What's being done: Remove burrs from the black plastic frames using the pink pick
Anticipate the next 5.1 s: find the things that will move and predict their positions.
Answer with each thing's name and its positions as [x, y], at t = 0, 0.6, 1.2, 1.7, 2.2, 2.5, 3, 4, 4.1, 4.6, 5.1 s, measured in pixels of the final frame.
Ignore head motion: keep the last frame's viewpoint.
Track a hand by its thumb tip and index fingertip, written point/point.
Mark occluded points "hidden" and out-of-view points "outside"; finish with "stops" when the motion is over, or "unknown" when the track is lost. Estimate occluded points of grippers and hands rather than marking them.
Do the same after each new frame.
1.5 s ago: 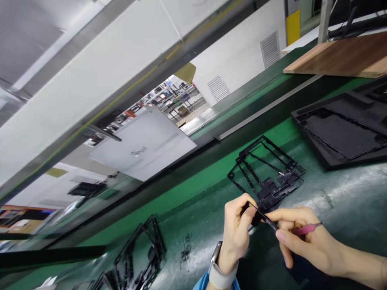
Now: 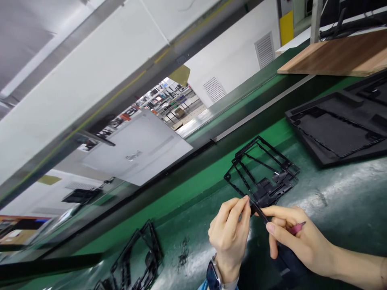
black plastic frame: [271, 240] [269, 241] [267, 241] [267, 242] [267, 242] [271, 246] [270, 249] [268, 252] [268, 254] [267, 265] [264, 269]
pink pick: [295, 229] [296, 229] [296, 229] [297, 234] [296, 236] [289, 216] [293, 216] [293, 216] [292, 214] stops
left hand: [243, 204]/[248, 202] [239, 201]/[241, 207] [233, 199]/[233, 205] [241, 204]/[245, 205] [241, 205]/[245, 210] [251, 209]/[255, 213] [250, 211]/[251, 216] [248, 218]/[252, 218] [245, 221]/[249, 222] [240, 235]/[242, 241] [237, 230]/[244, 226]
right hand: [265, 224]/[254, 221] [264, 222]/[254, 221] [265, 222]/[253, 222] [266, 228]/[254, 220] [266, 233]/[254, 223] [263, 216]/[264, 222] [263, 213]/[269, 222] [263, 212]/[271, 222] [263, 210]/[271, 221] [262, 211]/[270, 218] [264, 209]/[271, 217]

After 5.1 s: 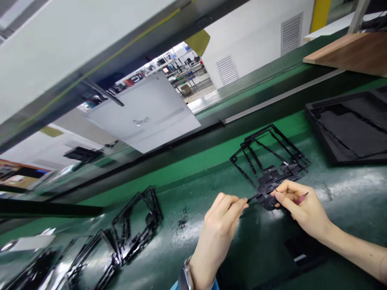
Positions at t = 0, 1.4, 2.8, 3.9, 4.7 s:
black plastic frame: [266, 242] [252, 249] [252, 255] [259, 260] [249, 256]
pink pick: [301, 199] [297, 197] [294, 197] [252, 228] [242, 227]
left hand: [243, 206]/[250, 204] [204, 220]/[208, 221] [198, 231]/[204, 234] [226, 232]/[230, 231] [199, 234]/[203, 243]
right hand: [273, 192]/[276, 201] [269, 193]/[276, 201] [268, 196]/[274, 200] [251, 221]/[248, 225] [242, 221]/[241, 228]

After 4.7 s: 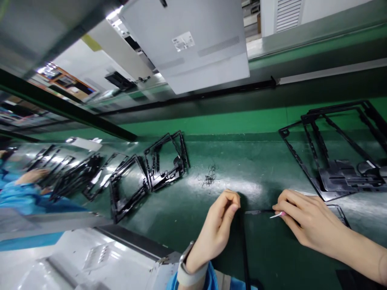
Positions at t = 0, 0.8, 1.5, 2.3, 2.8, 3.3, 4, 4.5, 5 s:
black plastic frame: [296, 254] [296, 258] [296, 260] [297, 264] [298, 265] [291, 255] [300, 268] stops
pink pick: [282, 214] [279, 212] [263, 215] [266, 211] [267, 209] [273, 204] [261, 204] stops
left hand: [236, 202]/[237, 212] [231, 221]/[236, 227] [230, 206]/[232, 219] [240, 207]/[245, 210] [235, 226]/[243, 231] [235, 209]/[241, 210] [228, 229]/[237, 237] [252, 208]/[255, 210] [235, 208]/[238, 214]
right hand: [283, 208]/[278, 213] [283, 209]/[283, 216] [261, 213]/[269, 221] [270, 208]/[270, 214] [269, 205]/[270, 210] [275, 198]/[278, 201] [275, 199]/[265, 204] stops

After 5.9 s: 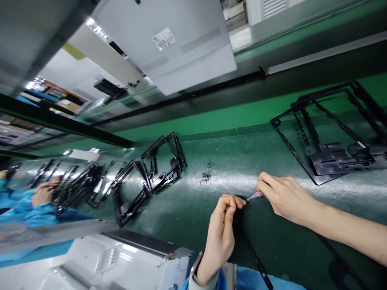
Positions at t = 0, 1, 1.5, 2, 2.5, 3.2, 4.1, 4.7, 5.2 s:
black plastic frame: [296, 250] [297, 248] [296, 249] [297, 251] [285, 249] [267, 223] [272, 239] [274, 245] [272, 241]
pink pick: [258, 194] [258, 195] [259, 194] [258, 195] [249, 207] [250, 205] [249, 202] [251, 202] [252, 205]
left hand: [228, 204]/[235, 212] [213, 222]/[218, 227] [224, 213]/[227, 218] [227, 228]/[230, 237] [229, 210]/[233, 212] [234, 205]/[238, 213] [250, 257]/[247, 261] [232, 219]/[234, 221] [233, 227]/[239, 224]
right hand: [272, 189]/[262, 193] [277, 189]/[265, 194] [275, 188]/[264, 194] [275, 190]/[263, 196] [260, 200]/[255, 205] [271, 201]/[249, 199] [268, 200]/[255, 205] stops

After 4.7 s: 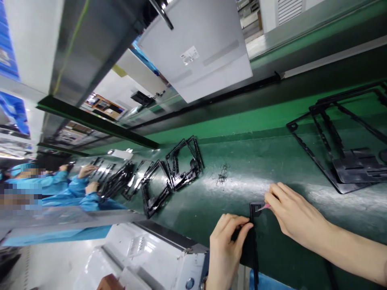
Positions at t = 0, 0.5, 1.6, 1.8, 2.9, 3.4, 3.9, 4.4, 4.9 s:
black plastic frame: [291, 254] [289, 249] [289, 251] [290, 253] [290, 250] [290, 252] [298, 253] [304, 222] [281, 205]
pink pick: [266, 206] [268, 209] [266, 209] [265, 208] [271, 189] [271, 190] [271, 191] [280, 260] [294, 251]
left hand: [247, 222]/[249, 224] [248, 230]/[255, 227] [248, 226]/[250, 234] [249, 225]/[248, 222] [243, 225]/[242, 236] [241, 245]/[244, 252] [232, 228]/[240, 234] [247, 211]/[251, 216] [246, 219]/[248, 224]
right hand: [282, 205]/[271, 209] [284, 206]/[272, 211] [286, 208]/[273, 212] [286, 209]/[272, 210] [280, 188]/[276, 193] [280, 188]/[276, 194] [281, 183]/[276, 191] [275, 274]/[272, 246] [308, 250]/[291, 239]

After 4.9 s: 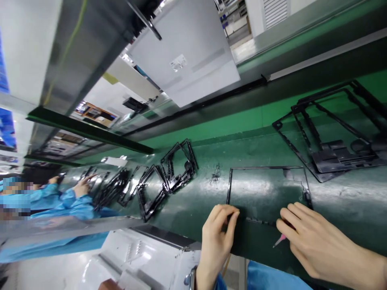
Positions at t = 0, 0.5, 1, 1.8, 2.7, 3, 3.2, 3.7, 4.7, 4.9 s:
black plastic frame: [269, 197] [269, 190] [267, 191] [269, 187] [268, 187] [267, 188] [265, 188] [256, 178] [252, 178] [252, 180]
pink pick: [281, 238] [277, 238] [278, 232] [278, 227] [275, 243] [275, 244] [275, 244] [279, 234] stops
left hand: [237, 213]/[240, 217] [253, 224]/[259, 228] [237, 221]/[244, 230] [217, 223]/[222, 227] [255, 232]/[261, 235] [250, 238]/[258, 234] [237, 221]/[242, 221] [263, 226]/[268, 234] [225, 213]/[229, 217] [249, 212]/[253, 218]
right hand: [293, 236]/[278, 228] [289, 226]/[268, 218] [290, 221]/[273, 219] [291, 216]/[276, 217] [288, 229]/[274, 234] [288, 228]/[275, 235] [286, 229]/[279, 239] [281, 221]/[274, 218] [288, 224]/[277, 227] [290, 225]/[279, 228]

